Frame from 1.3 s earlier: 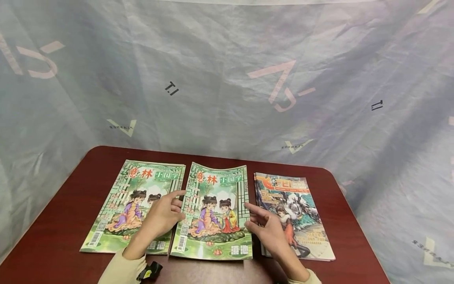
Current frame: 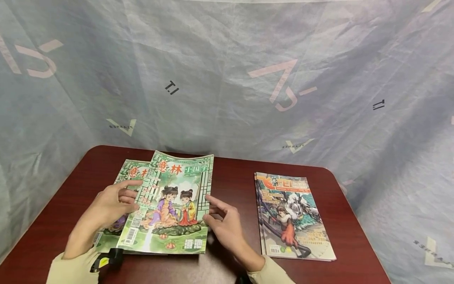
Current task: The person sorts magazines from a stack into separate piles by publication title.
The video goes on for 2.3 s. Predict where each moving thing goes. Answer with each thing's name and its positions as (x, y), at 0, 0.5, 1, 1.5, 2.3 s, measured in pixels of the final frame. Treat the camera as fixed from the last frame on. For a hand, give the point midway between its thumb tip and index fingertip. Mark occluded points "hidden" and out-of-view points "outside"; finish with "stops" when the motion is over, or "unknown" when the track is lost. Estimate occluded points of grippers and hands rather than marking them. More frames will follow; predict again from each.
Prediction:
green magazine with two cartoon girls on the cover: (172, 203) (158, 198) (147, 202) stops
left hand: (140, 193) (125, 192) (113, 196) (111, 200) (113, 200)
right hand: (205, 206) (188, 201) (175, 205) (178, 208) (176, 210)

